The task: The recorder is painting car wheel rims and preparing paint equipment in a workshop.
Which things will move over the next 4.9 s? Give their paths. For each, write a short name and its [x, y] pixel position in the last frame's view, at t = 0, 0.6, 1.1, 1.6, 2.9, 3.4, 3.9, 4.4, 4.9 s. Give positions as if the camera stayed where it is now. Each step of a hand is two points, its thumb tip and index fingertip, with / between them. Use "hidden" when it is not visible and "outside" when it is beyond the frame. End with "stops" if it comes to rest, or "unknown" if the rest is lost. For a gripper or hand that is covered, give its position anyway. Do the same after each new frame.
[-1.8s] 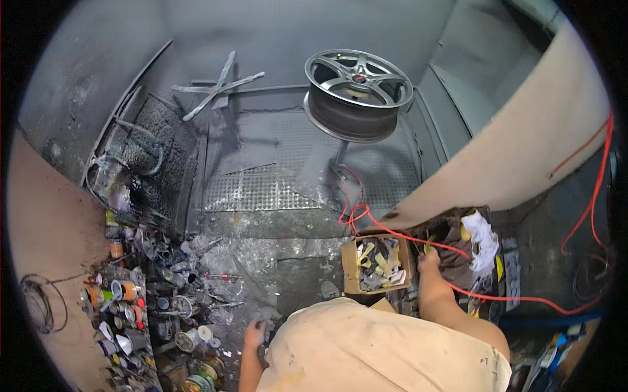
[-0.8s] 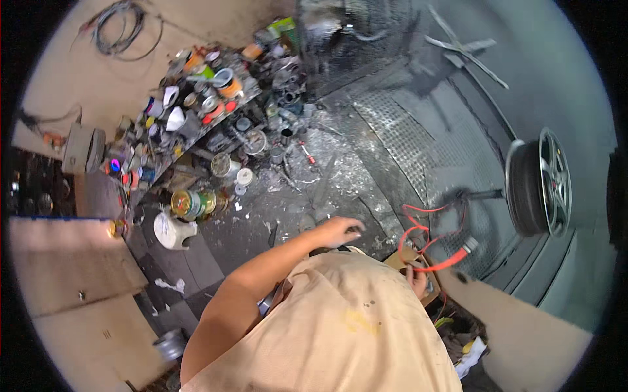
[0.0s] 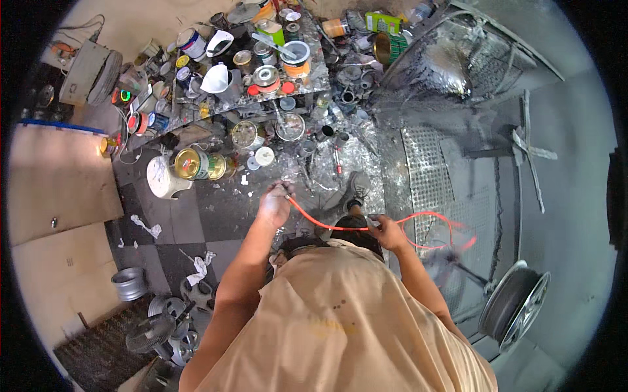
red air hose: [334, 227] [354, 212] [365, 231] [341, 226] [365, 177] [386, 188] [355, 175] [385, 242] [362, 221]
metal spray gun with cup: [327, 136] [327, 136] [327, 136] [330, 138] [372, 116] [421, 30] [390, 34] [425, 91] [397, 167]
left hand: [285, 190]/[281, 181] [313, 189]/[305, 187] [318, 217]/[308, 211] [312, 218]/[305, 213] [333, 154]/[326, 145] [369, 145]/[373, 142] [347, 143]/[352, 163] [384, 203]/[378, 206] [315, 215]/[314, 203]
right hand: [370, 230]/[370, 218] [388, 168]/[389, 167] [354, 167]/[358, 172] [316, 151]/[319, 152] [366, 142]/[367, 128] [403, 29]/[407, 27] [371, 45]/[375, 38] [401, 108]/[401, 95] [376, 184]/[380, 169]

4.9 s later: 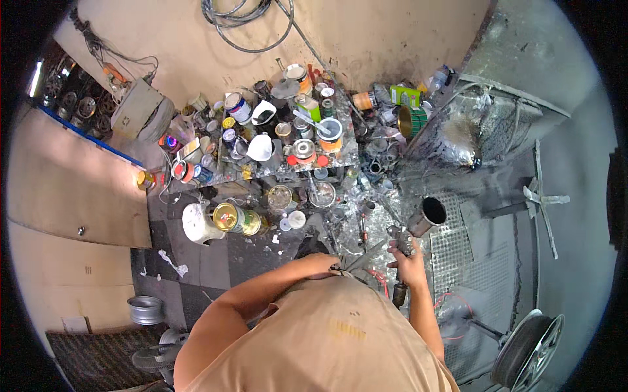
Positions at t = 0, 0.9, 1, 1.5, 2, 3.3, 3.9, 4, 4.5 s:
red air hose: [381, 280] [312, 184] [307, 178] [340, 181] [369, 184] [379, 205] stops
metal spray gun with cup: [410, 235] [240, 109] [239, 104] [251, 108] [324, 151] [340, 181] stops
paint-stained metal stirring stick: hidden hidden hidden hidden [249, 94] hidden [252, 84] [253, 89] [247, 76]
left hand: [340, 275]/[339, 265] [265, 225]/[264, 222] [264, 227]/[263, 226] [239, 159]/[243, 160] [266, 95]/[262, 97] [267, 86]/[267, 83] [260, 93]/[258, 91] [260, 99]/[257, 98] [259, 90]/[263, 87]
right hand: [394, 249]/[397, 236] [250, 129]/[246, 140] [251, 121]/[244, 131] [255, 140]/[259, 141] [316, 182]/[325, 176] [332, 206]/[339, 205] stops

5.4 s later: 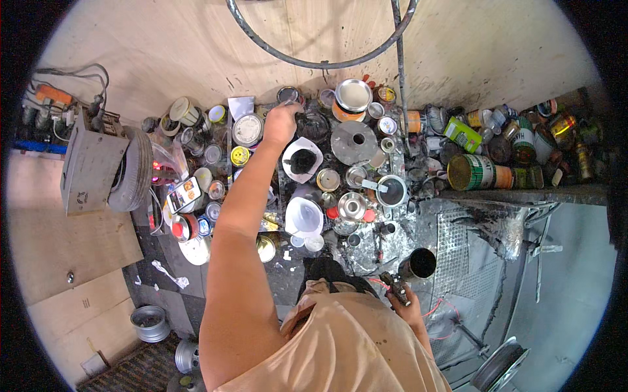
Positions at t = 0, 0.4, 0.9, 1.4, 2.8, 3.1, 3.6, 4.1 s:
red air hose: [437, 308] [436, 307] [434, 299] [433, 296] [435, 302] [435, 302] [434, 297] [437, 298]
paint-stained metal stirring stick: [292, 105] [269, 101] [269, 101] [269, 101] [269, 101] [269, 101] [269, 101] hidden
left hand: [293, 112]/[302, 109] [292, 131]/[289, 109] [295, 129]/[309, 107] [300, 135]/[317, 109] [298, 129]/[314, 97] [300, 134]/[317, 105] [306, 140]/[321, 114] [279, 111]/[277, 111]

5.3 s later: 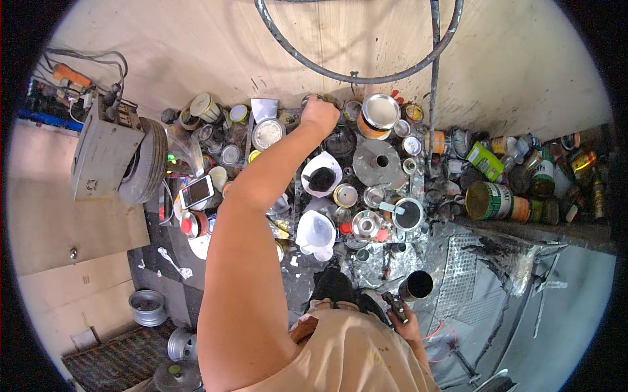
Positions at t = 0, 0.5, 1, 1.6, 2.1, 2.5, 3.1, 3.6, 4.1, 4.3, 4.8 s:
red air hose: [436, 331] [434, 336] [436, 329] [436, 328] [433, 320] [433, 318] [435, 321] [436, 332] [441, 346] [443, 351] [450, 361]
dark oval paint container: [339, 141] [339, 141] [339, 141] [338, 142] [340, 142] [340, 142] [338, 137] [332, 127] [321, 127] [320, 147] [382, 294]
paint-stained metal stirring stick: hidden hidden [316, 125] [305, 107] [310, 105] [310, 104] [304, 103] [284, 108] [278, 159] [296, 264] outside
left hand: [327, 118]/[323, 120] [332, 123]/[329, 124] [304, 131]/[311, 126] [317, 152]/[322, 125] [326, 156]/[332, 121] [332, 159]/[335, 125] [328, 155]/[329, 121] [323, 145]/[321, 109] [313, 149]/[308, 106] [307, 169]/[304, 118] [346, 304]/[372, 251]

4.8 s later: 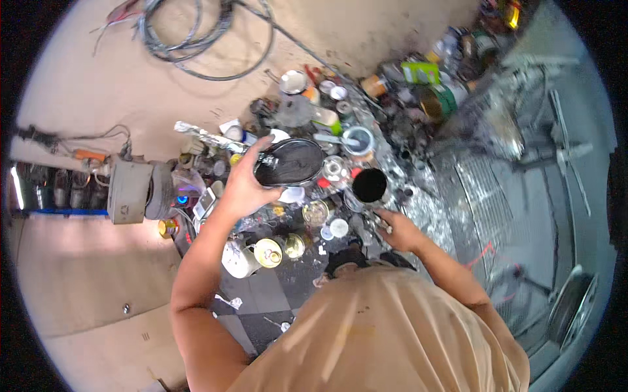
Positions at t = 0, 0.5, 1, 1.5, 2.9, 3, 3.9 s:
red air hose: [478, 258] [475, 288] [486, 293] [494, 296] [404, 248] [404, 254] [395, 229]
metal spray gun with cup: [371, 203] [407, 236] [435, 248] [445, 249] [436, 241] [436, 240] [431, 226]
dark oval paint container: [289, 163] [395, 218] [454, 233] [450, 229] [274, 108] [276, 109] [286, 122]
paint-stained metal stirring stick: [216, 140] [314, 163] [411, 166] [388, 171] [235, 112] [237, 111] [254, 117]
left hand: [278, 189]/[269, 139] [368, 237]/[381, 181] [427, 250]/[448, 197] [429, 252]/[440, 194] [276, 121]/[261, 103] [278, 123]/[264, 103] [287, 135]/[275, 113]
right hand: [382, 230]/[375, 211] [416, 265]/[413, 243] [436, 277]/[438, 257] [436, 273]/[438, 258] [418, 258]/[425, 250] [417, 258]/[423, 251] [415, 247]/[420, 240]

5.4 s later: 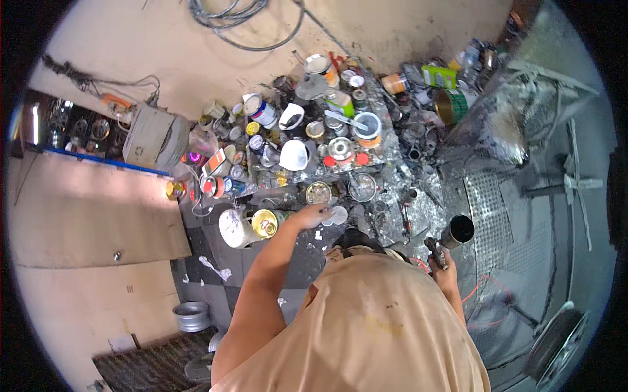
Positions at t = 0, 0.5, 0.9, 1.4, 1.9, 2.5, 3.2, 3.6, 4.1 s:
red air hose: [473, 290] [479, 305] [460, 313] [462, 340] [486, 373] [522, 357] [526, 364] stops
metal spray gun with cup: [444, 244] [459, 252] [429, 245] [499, 345] [524, 370] [511, 388] stops
silver five-spoke wheel rim: [557, 346] [557, 346] [557, 346] [557, 346] [557, 346] [557, 346] [562, 351] [564, 361] [564, 361]
left hand: [333, 215]/[328, 209] [389, 146]/[427, 165] [388, 188]/[390, 188] [350, 217]/[344, 216] [496, 248]/[497, 241] [540, 286]/[538, 288] [560, 292]/[558, 294] [539, 295]/[536, 302] [526, 292]/[522, 295]
right hand: [431, 261]/[436, 249] [435, 267]/[442, 254] [404, 267]/[417, 250] [490, 337]/[494, 339] [523, 360]/[530, 360] [517, 376]/[513, 381] stops

